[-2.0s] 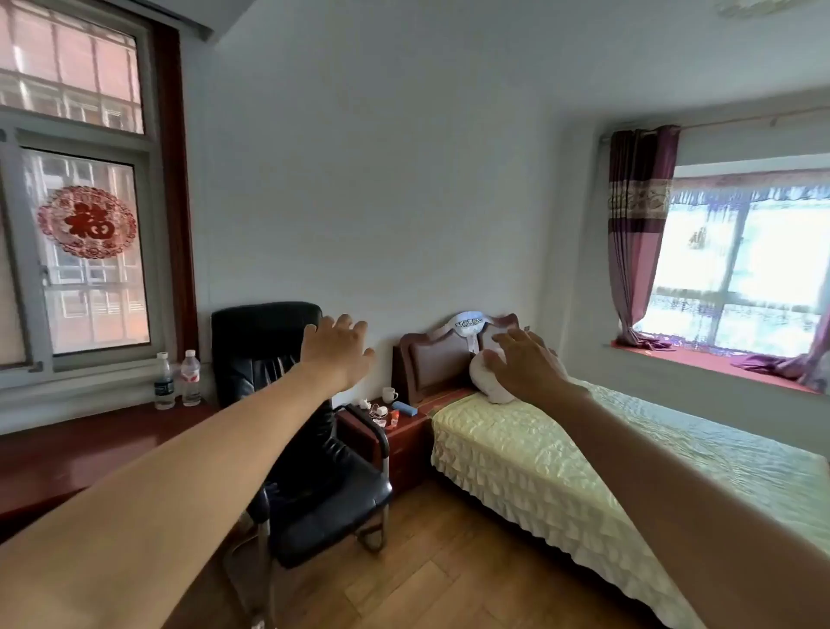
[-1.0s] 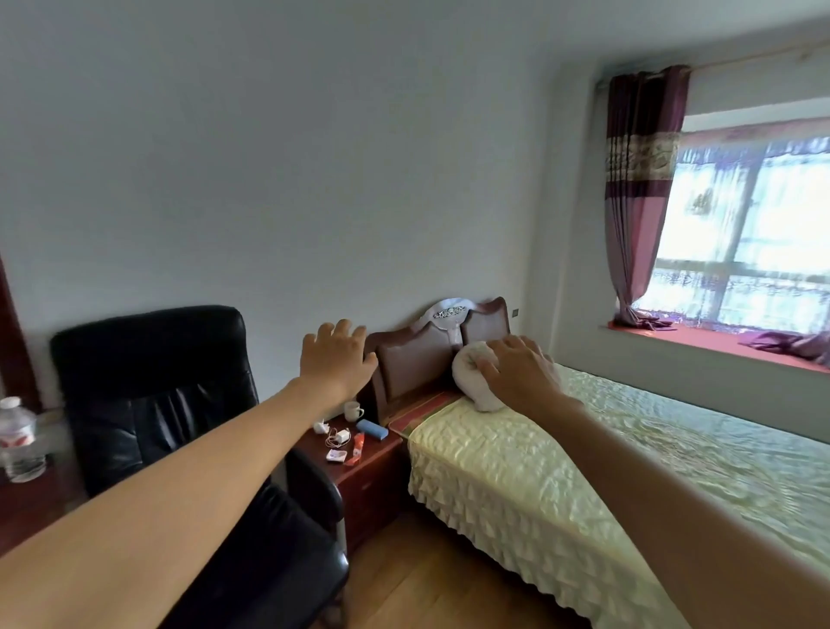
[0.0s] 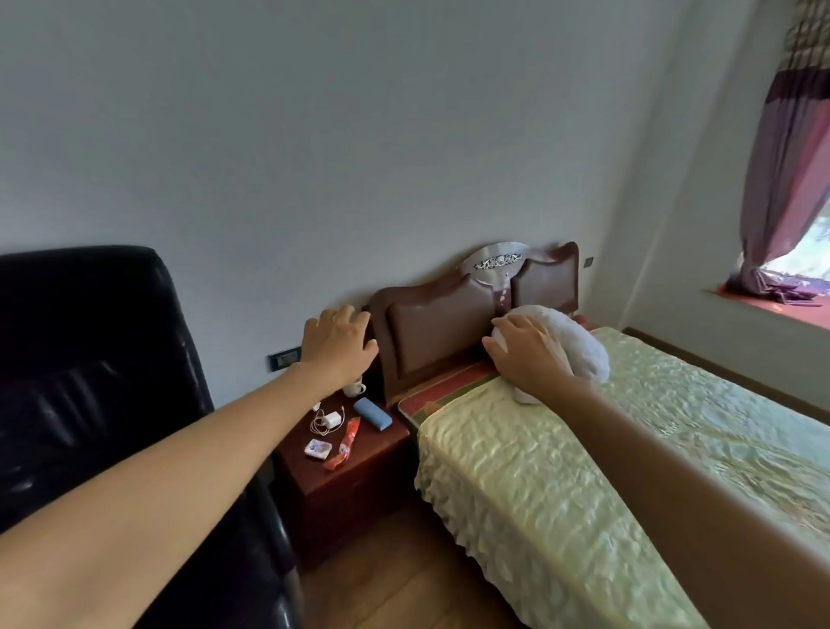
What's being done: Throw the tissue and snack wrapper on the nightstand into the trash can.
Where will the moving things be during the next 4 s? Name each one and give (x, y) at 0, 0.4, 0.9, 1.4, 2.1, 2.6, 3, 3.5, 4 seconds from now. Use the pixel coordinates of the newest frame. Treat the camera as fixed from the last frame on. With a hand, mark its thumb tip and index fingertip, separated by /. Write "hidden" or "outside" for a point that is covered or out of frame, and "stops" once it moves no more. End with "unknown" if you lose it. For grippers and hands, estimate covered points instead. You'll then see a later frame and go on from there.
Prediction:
red snack wrapper: (346, 445) (346, 445) (346, 445) (346, 445) (346, 445) (346, 445) (346, 446) (345, 400) (363, 394)
left hand: (372, 336)/(363, 313) (354, 297)/(345, 286) (321, 296)/(312, 286) (306, 317)/(293, 312) (312, 399)/(298, 396) (324, 436)/(312, 434) (322, 436)/(311, 434) (312, 408)/(300, 404) (320, 405)/(314, 394)
right hand: (488, 336)/(495, 319) (428, 295)/(433, 285) (377, 281)/(378, 274) (349, 300)/(346, 296) (354, 375)/(350, 369) (356, 431)/(345, 420) (357, 444)/(346, 441) (359, 397)/(355, 396) (375, 395)/(372, 392)

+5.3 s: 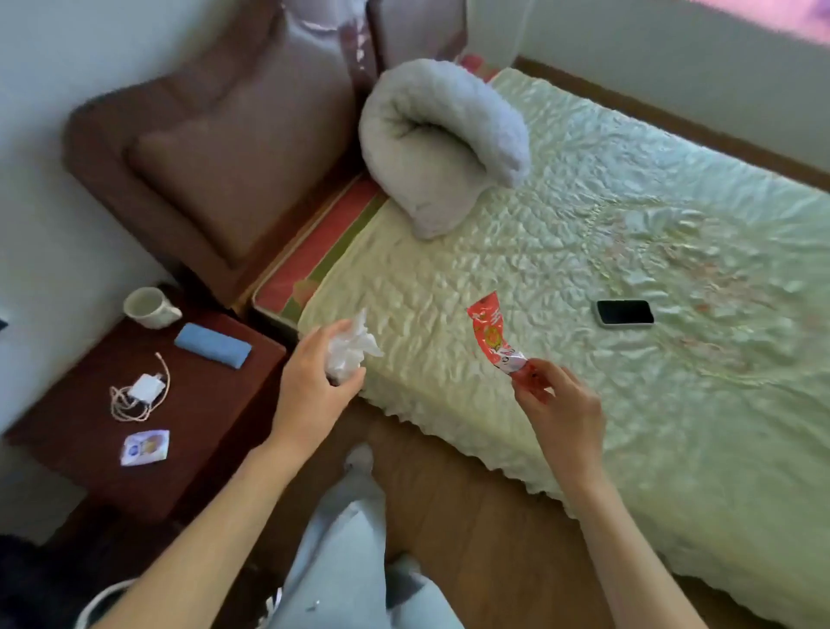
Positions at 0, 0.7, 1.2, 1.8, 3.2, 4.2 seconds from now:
crumpled white tissue: (350, 348) (666, 396) outside outside outside outside
red snack wrapper: (499, 346) (792, 561) outside outside outside outside
left hand: (363, 371)/(353, 326) (682, 417)/(720, 383) outside outside outside outside
right hand: (519, 379)/(523, 370) (795, 601)/(827, 606) outside outside outside outside

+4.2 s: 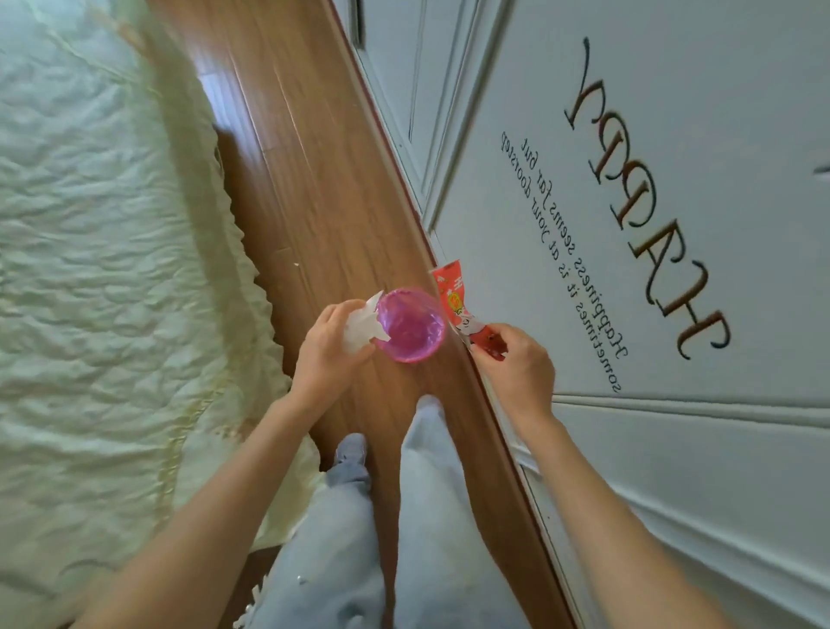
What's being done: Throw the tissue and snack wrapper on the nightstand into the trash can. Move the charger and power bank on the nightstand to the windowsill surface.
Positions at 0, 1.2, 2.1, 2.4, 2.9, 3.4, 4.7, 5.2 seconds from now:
crumpled white tissue: (364, 326) (404, 336) (404, 336) (404, 336) (404, 336) hidden hidden hidden
red snack wrapper: (462, 315) (441, 329) (420, 329) (420, 329) (420, 329) (420, 329) hidden hidden
left hand: (378, 345)/(364, 307) (400, 336)/(393, 318) (353, 333)/(342, 318) (335, 340)/(312, 324) (274, 508)/(225, 509) outside unknown
right hand: (474, 348)/(482, 336) (443, 331)/(446, 329) (397, 323)/(404, 297) (397, 317)/(400, 284) (314, 409)/(296, 369) outside unknown

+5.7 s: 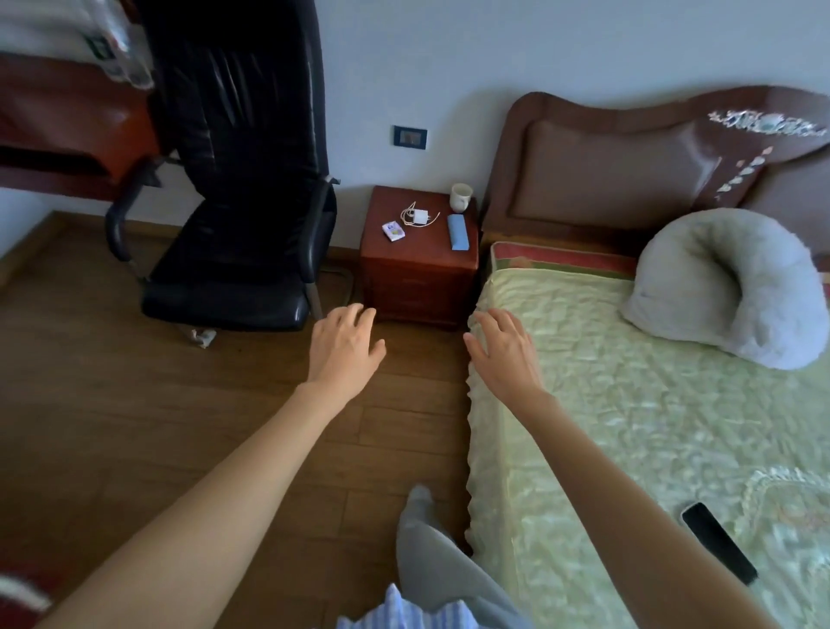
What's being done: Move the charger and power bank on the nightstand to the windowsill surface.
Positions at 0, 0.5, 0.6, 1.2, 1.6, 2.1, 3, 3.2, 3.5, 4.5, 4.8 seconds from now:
white charger with cable: (419, 217) (419, 217) (419, 217) (419, 217) (419, 217) (419, 217) (419, 217) (419, 217) (424, 222) (416, 152) (402, 119)
blue power bank: (458, 232) (458, 232) (458, 232) (458, 232) (458, 232) (458, 232) (454, 226) (453, 228) (454, 233) (452, 170) (438, 140)
left hand: (381, 341)/(370, 310) (407, 235)/(398, 218) (407, 219)/(398, 202) (416, 170)/(411, 161) (426, 174)/(420, 167) (420, 206)/(416, 199) (421, 219)/(411, 198) (425, 228)/(412, 205) (427, 231)/(425, 214) (427, 153)/(415, 148) (416, 119)/(399, 114)
right hand: (469, 334)/(479, 315) (469, 224)/(476, 214) (467, 211)/(473, 202) (469, 170)/(475, 165) (472, 176)/(475, 174) (454, 218)/(463, 212) (446, 230)/(464, 223) (445, 232)/(463, 224) (447, 238)/(463, 228) (447, 179)/(459, 163) (436, 153)/(443, 131)

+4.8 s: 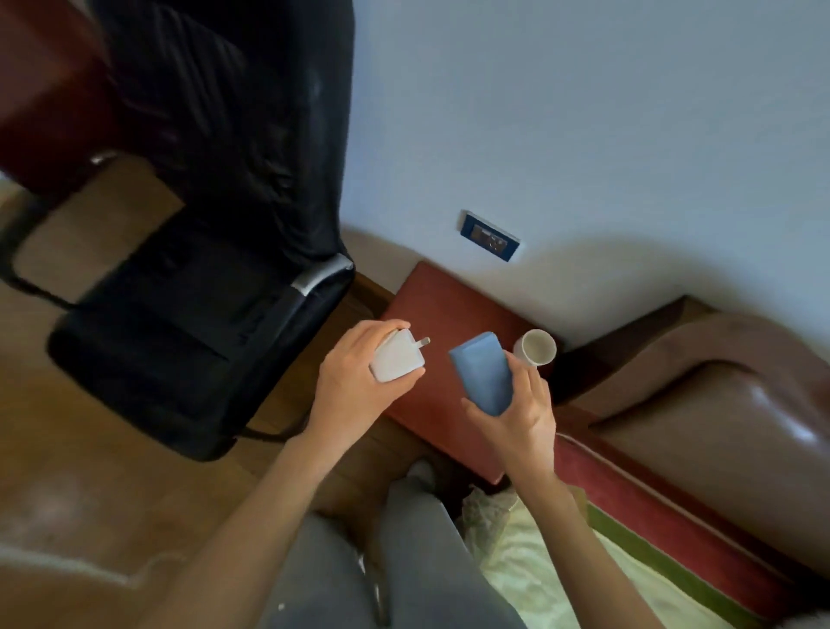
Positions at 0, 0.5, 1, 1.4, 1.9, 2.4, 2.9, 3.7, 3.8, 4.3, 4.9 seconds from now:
white charger with cable: (397, 355) (5, 602) outside outside outside outside outside outside outside outside outside
blue power bank: (484, 372) (201, 476) outside outside outside outside outside outside outside outside outside
left hand: (426, 371)/(405, 328) (43, 612)/outside outside outside outside outside outside outside outside outside outside
right hand: (465, 402)/(505, 355) (203, 520)/(214, 438) outside outside outside outside outside outside outside outside outside

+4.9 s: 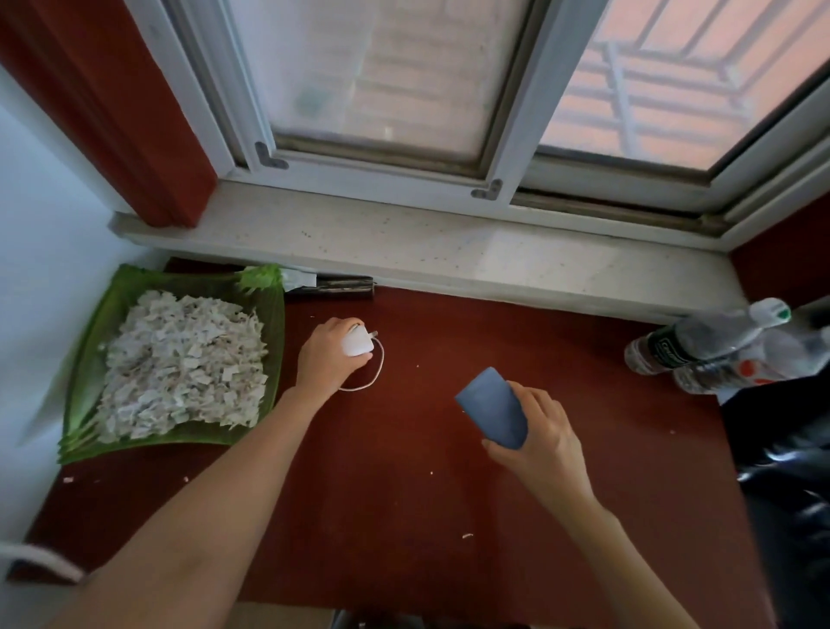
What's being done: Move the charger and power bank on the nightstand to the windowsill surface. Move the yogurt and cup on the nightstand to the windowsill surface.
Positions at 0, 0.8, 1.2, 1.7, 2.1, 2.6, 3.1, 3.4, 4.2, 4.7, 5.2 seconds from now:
blue power bank: (495, 409) (484, 387) (459, 354) (426, 321) (436, 316) (436, 316) (436, 316) (436, 316) (436, 316) hidden hidden
left hand: (370, 358)/(360, 328) (385, 380)/(374, 341) (411, 449)/(397, 410) (412, 447)/(398, 407) (414, 446)/(399, 407) (413, 445)/(399, 407) (419, 441)/(405, 403) (458, 472)/(452, 440) outside outside outside
right hand: (484, 442)/(510, 380) (487, 419)/(495, 361) (468, 383)/(462, 333) (429, 343)/(419, 297) (443, 345)/(439, 308) (457, 349)/(451, 317) (513, 390)/(514, 380) (585, 494)/(588, 478) outside outside outside

